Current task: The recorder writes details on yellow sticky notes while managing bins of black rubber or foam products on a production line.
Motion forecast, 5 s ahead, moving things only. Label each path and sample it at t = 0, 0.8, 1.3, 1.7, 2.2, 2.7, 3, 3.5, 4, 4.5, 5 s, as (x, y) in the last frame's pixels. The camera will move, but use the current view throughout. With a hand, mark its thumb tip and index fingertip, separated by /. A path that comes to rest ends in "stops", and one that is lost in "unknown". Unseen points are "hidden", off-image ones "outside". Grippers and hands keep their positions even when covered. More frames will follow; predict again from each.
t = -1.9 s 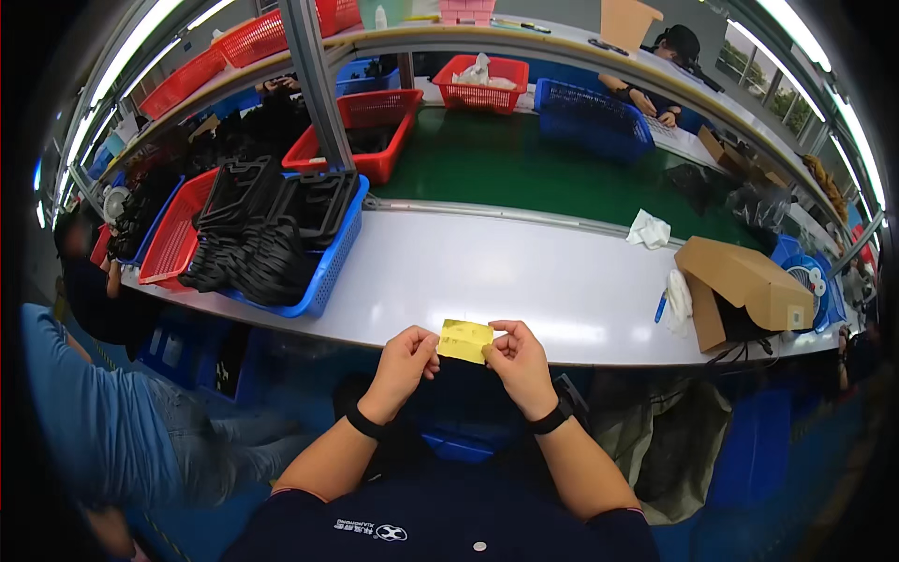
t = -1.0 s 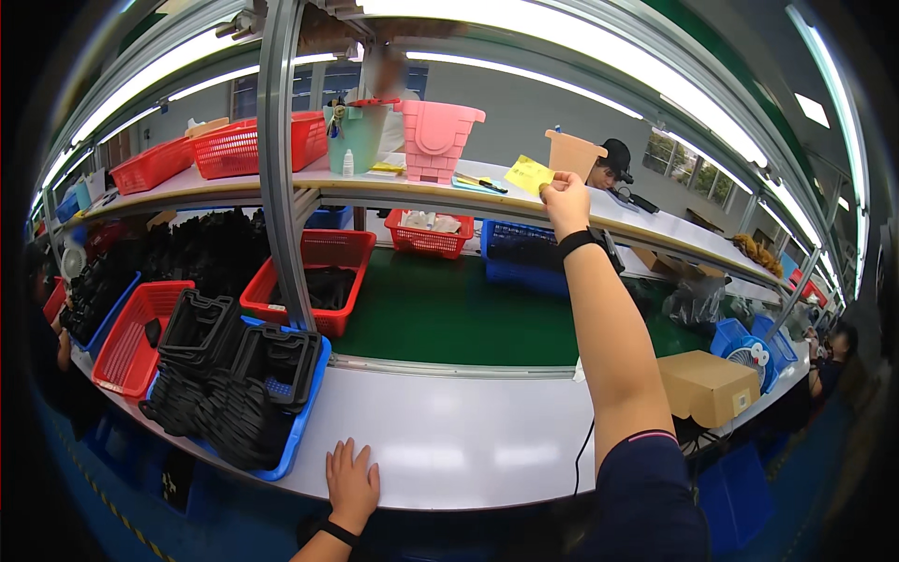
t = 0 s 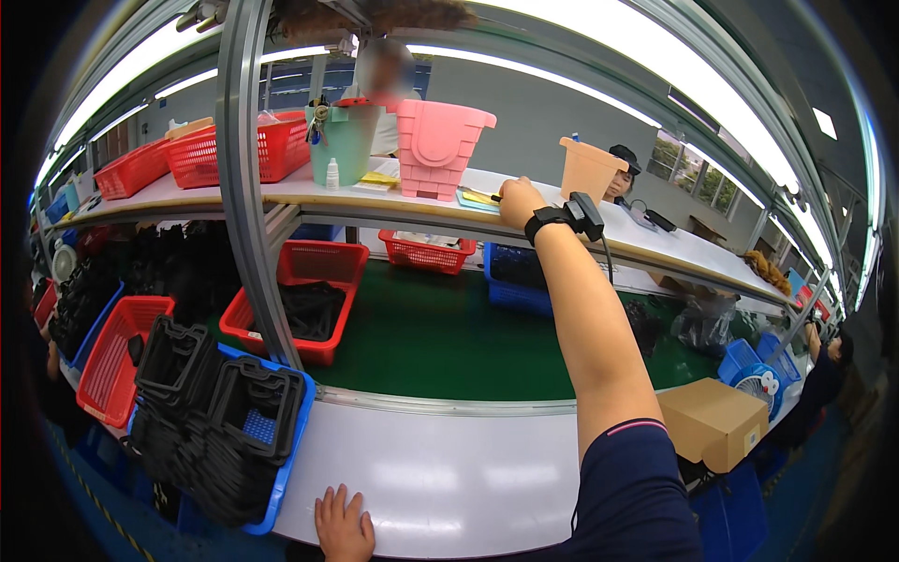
yellow sticky note: (497, 195) (472, 194) (527, 165) (437, 476) (463, 482) (472, 493) (477, 498) (478, 500) (462, 505) (469, 506) (480, 501)
yellow sticky note: hidden hidden hidden hidden (441, 503) (431, 505) (420, 505) (388, 514) stops
yellow sticky note: hidden hidden hidden hidden hidden (440, 544) (440, 544) (440, 544) (428, 522) (435, 510) (435, 510)
clear pen with black cap: (486, 195) (480, 177) (545, 150) (442, 455) (488, 444) (490, 453) (497, 456) (504, 459) (463, 462) (480, 466) (508, 456)
left hand: (364, 515)/(358, 496) (364, 514)/(358, 497) (367, 522)/(360, 504) (365, 509)/(359, 489) (433, 516)/(422, 493) (421, 519)/(413, 506) (413, 516)/(408, 503) (388, 525)/(384, 503) stops
right hand: (503, 201)/(505, 193) (474, 198)/(488, 201) (545, 177)/(537, 167) (467, 483)/(451, 470) (471, 476)/(482, 453) (479, 486)/(484, 463) (480, 497)/(485, 476) (484, 498)/(491, 479) (451, 493)/(456, 479) (466, 499)/(470, 483) (492, 493)/(499, 468)

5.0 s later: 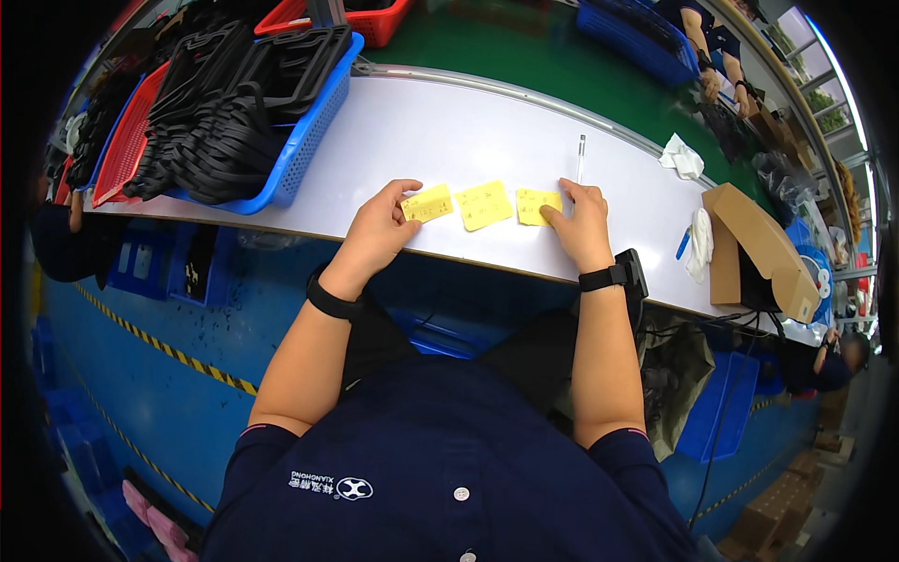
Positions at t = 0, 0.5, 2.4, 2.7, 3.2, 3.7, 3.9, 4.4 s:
yellow sticky note: (426, 204) (426, 203) (479, 204) stops
clear pen with black cap: (582, 162) (582, 173) (587, 182) (584, 176) (581, 178) (605, 192) (593, 221) (555, 277)
left hand: (419, 225)/(419, 192) (419, 226)/(419, 191) (463, 213)/(468, 184) (462, 216)/(468, 183) (465, 229)/(468, 214) (456, 215)/(456, 206) (453, 237)/(463, 222) (506, 304)/(499, 311)
right hand: (550, 209)/(565, 181) (557, 211)/(565, 196) (564, 209)/(572, 191) (558, 212)/(571, 189) (555, 219)/(567, 194) (592, 222)/(596, 202) (577, 248)/(596, 218) (512, 290)/(509, 280)

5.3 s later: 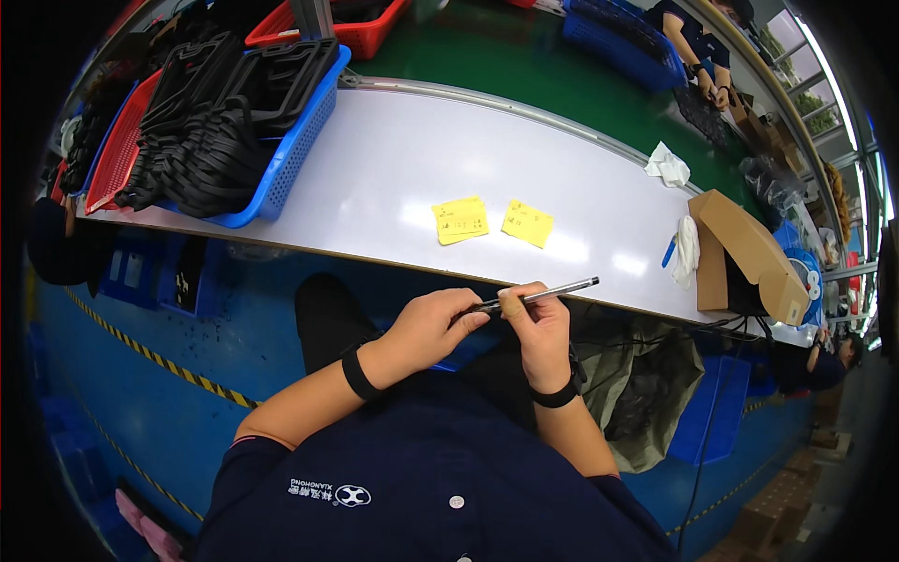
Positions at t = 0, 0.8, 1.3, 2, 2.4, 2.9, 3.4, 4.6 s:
yellow sticky note: (527, 222) (527, 222) (527, 222) (527, 222) (518, 237) (515, 242) stops
clear pen with black cap: (534, 296) (541, 273) (575, 295) (596, 255) (590, 258) (580, 258) (576, 260) (570, 266)
left hand: (481, 316)/(474, 313) (471, 273)/(474, 223) (533, 298)/(535, 266) (501, 285)/(504, 275) (519, 283)/(533, 267) (515, 290)/(534, 269) (514, 290)/(532, 269) (492, 295)/(508, 276)
right hand: (506, 296)/(506, 294) (534, 263)/(537, 239) (552, 282)/(529, 270) (564, 227)/(565, 232) (555, 232)/(562, 243) (544, 235)/(555, 253) (542, 237)/(554, 254) (535, 241)/(545, 257)

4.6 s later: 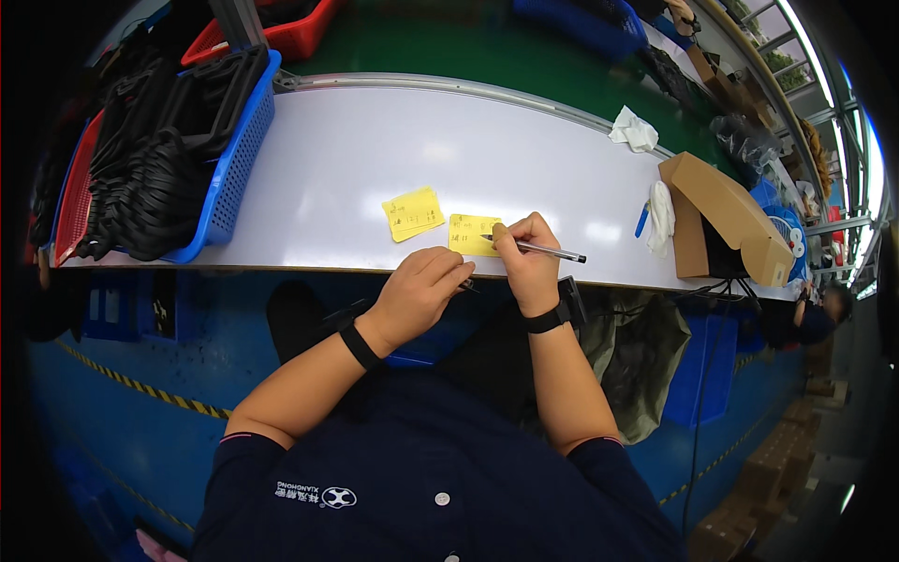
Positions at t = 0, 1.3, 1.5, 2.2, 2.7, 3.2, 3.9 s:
yellow sticky note: (473, 235) (472, 235) (473, 233) (476, 237) (476, 237) (479, 236) (351, 222)
clear pen with black cap: (538, 249) (525, 244) (526, 241) (521, 272) (510, 273) (492, 207) (396, 177)
left hand: (459, 287)/(472, 266) (455, 285)/(467, 263) (455, 285)/(467, 262) (452, 283)/(462, 261) (450, 292)/(464, 271) (422, 244)/(428, 214) (340, 225)/(349, 216)
right hand: (497, 226)/(510, 241) (483, 229)/(500, 243) (486, 229)/(502, 242) (481, 260)/(495, 266) (475, 264)/(481, 270) (491, 242)/(502, 215) (374, 229)/(380, 208)

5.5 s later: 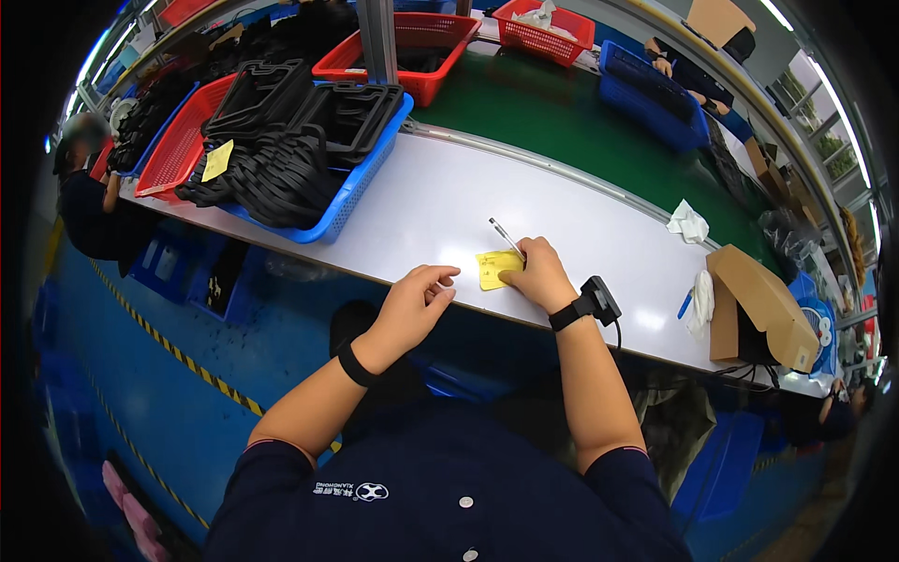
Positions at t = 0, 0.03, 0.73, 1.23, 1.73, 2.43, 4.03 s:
yellow sticky note: (499, 268) (499, 268) (675, 5) outside outside hidden hidden
clear pen with black cap: (507, 239) (508, 238) (712, 10) outside hidden hidden hidden
left hand: (451, 293)/(457, 273) (452, 288)/(457, 267) (471, 266)/(469, 242) (466, 271)/(466, 246) (473, 272)/(468, 244) (461, 260)/(464, 229) (477, 339)/(497, 338)
right hand: (509, 277)/(519, 253) (509, 277)/(519, 253) (675, 10)/(689, 7) outside outside (603, 309)/(634, 292) (576, 331)/(578, 305)

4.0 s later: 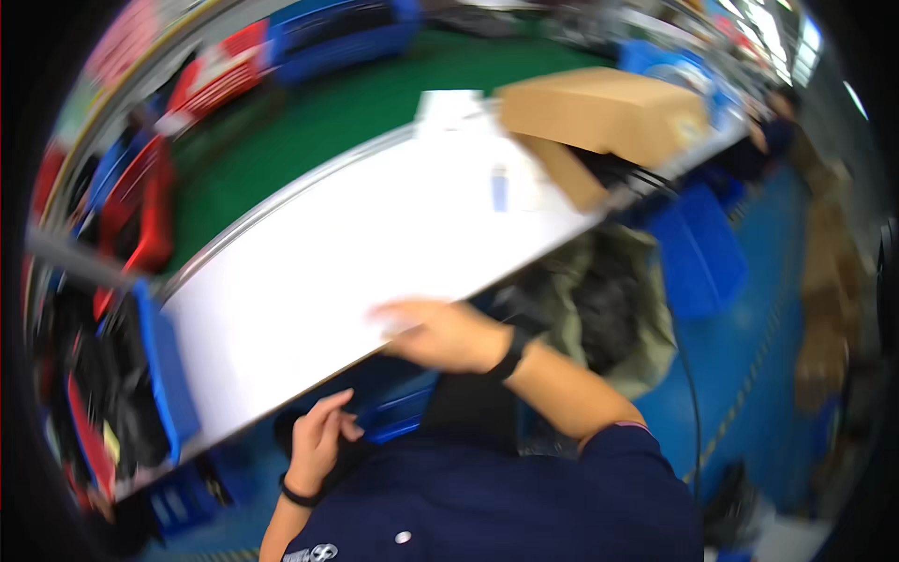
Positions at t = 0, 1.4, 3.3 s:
blue basket of black foam frames: (140, 379) (140, 379) (135, 397)
left hand: (335, 412)/(350, 395) (266, 410)/(254, 391) (198, 437)/(179, 436)
right hand: (388, 346)/(376, 317) (334, 395)/(300, 342) (174, 393)/(167, 343)

